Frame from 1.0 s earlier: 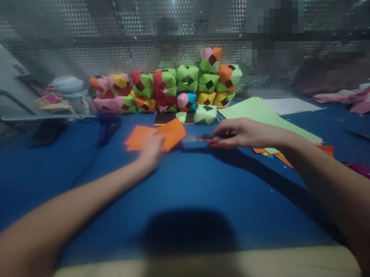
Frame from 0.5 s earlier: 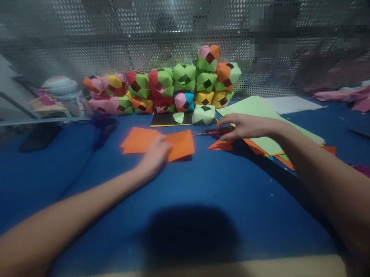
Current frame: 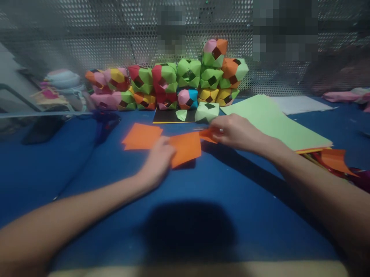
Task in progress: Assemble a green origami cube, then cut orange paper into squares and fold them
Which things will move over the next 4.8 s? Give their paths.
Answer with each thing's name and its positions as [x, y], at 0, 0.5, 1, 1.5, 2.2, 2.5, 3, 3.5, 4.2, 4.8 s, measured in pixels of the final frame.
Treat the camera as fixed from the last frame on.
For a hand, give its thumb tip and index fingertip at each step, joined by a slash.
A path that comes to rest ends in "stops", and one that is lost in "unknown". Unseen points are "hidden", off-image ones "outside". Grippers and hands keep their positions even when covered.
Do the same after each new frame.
orange paper square: [184, 148] [185, 148] [196, 162] [198, 164] [196, 170] stops
orange paper square: [208, 135] [203, 140] [198, 144] stops
left hand: [176, 151]/[170, 147] [177, 152]/[173, 148] [183, 152]/[182, 151] [182, 160]/[185, 160] [183, 161]/[183, 162] [182, 162]/[181, 164] stops
right hand: [214, 134]/[212, 136] [190, 144]/[194, 141] [203, 165]/[200, 161] [209, 164]/[207, 162] [205, 167]/[201, 172] [204, 168]/[204, 173] [205, 171]/[203, 174] [202, 173]/[201, 175] [203, 179]/[202, 180] [204, 179]/[203, 181]

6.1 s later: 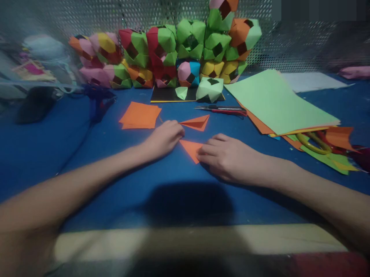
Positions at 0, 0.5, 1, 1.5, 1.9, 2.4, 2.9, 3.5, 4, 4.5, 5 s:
orange paper square: [194, 150] [196, 151] [200, 151] [201, 152] [199, 152] [211, 157] [215, 169] stops
orange paper square: [197, 123] [197, 123] [197, 123] [197, 123] [197, 123] [197, 123] [192, 137] [194, 135] [195, 133] [194, 136] [194, 140]
left hand: [181, 134]/[181, 139] [198, 160]/[188, 160] [191, 159]/[184, 158] [196, 157]/[192, 158] [193, 158]/[186, 156] [203, 161]/[195, 162] [189, 131]/[185, 133] [183, 128]/[180, 121] [180, 131]/[182, 126] [178, 132]/[184, 132] [179, 133]/[179, 137]
right hand: [203, 163]/[202, 163] [202, 162]/[200, 162] [225, 158]/[225, 162] [213, 143]/[205, 143] [209, 150]/[208, 155] [207, 129]/[202, 127] [199, 137]/[193, 140] [202, 132]/[199, 119] [205, 132]/[198, 119] [200, 131]/[193, 122] [200, 141]/[197, 144]

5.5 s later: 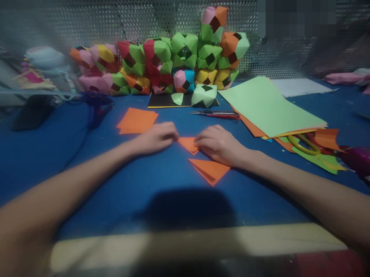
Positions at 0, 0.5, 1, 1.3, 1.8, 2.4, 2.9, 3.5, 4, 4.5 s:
orange paper square: [190, 144] [190, 144] [190, 144] [190, 144] [190, 144] [192, 146] [194, 145] [193, 144] [192, 134] [192, 138]
left hand: [173, 138]/[176, 142] [174, 139]/[176, 143] [173, 139]/[175, 143] [172, 138]/[175, 141] [177, 135]/[176, 139] [190, 145]/[185, 152] [186, 147]/[179, 147] [184, 145]/[186, 137] [181, 130]/[180, 132] [184, 132]/[180, 132]
right hand: [197, 145]/[194, 148] [199, 146]/[195, 150] [199, 147]/[195, 150] [198, 148]/[195, 151] [198, 149]/[195, 152] [198, 149]/[195, 150] [215, 146]/[215, 149] [220, 138]/[210, 136] [199, 133]/[205, 115] [202, 137]/[198, 118]

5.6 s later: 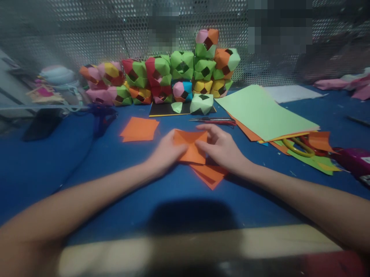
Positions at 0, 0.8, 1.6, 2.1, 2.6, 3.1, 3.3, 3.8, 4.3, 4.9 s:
orange paper square: [191, 146] [191, 142] [191, 142] [189, 142] [188, 141] [195, 151] [197, 155] [194, 152] stops
left hand: [188, 147]/[187, 139] [185, 138]/[179, 134] [188, 143]/[183, 135] [188, 142]/[186, 134] [185, 140]/[184, 131] [191, 141]/[192, 141] [194, 146]/[197, 144] [193, 143]/[193, 147] [192, 145]/[193, 149] [189, 144]/[195, 147]
right hand: [196, 142]/[194, 131] [200, 144]/[191, 133] [198, 140]/[196, 130] [199, 134]/[202, 133] [199, 135]/[203, 134] [198, 133]/[204, 134] [197, 136]/[202, 139] [192, 142]/[195, 141] [196, 143]/[195, 146] [203, 144]/[193, 149]

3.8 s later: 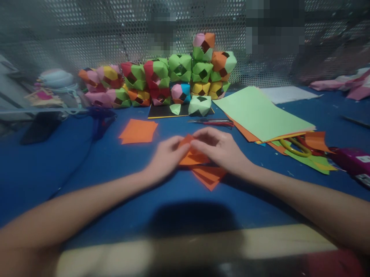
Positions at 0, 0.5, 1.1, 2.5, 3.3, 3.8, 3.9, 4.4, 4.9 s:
right hand: [190, 143]/[193, 143] [194, 145]/[194, 147] [201, 146]/[192, 151] [196, 148]/[190, 150] [194, 146]/[194, 152] stops

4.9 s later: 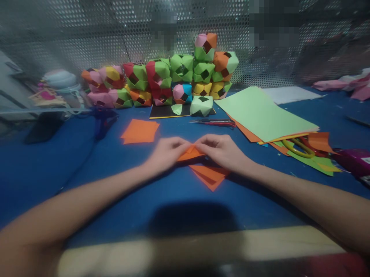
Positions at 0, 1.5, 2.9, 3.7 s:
left hand: [190, 145]/[191, 149] [191, 150]/[189, 153] [194, 150]/[193, 154] [187, 148]/[183, 151]

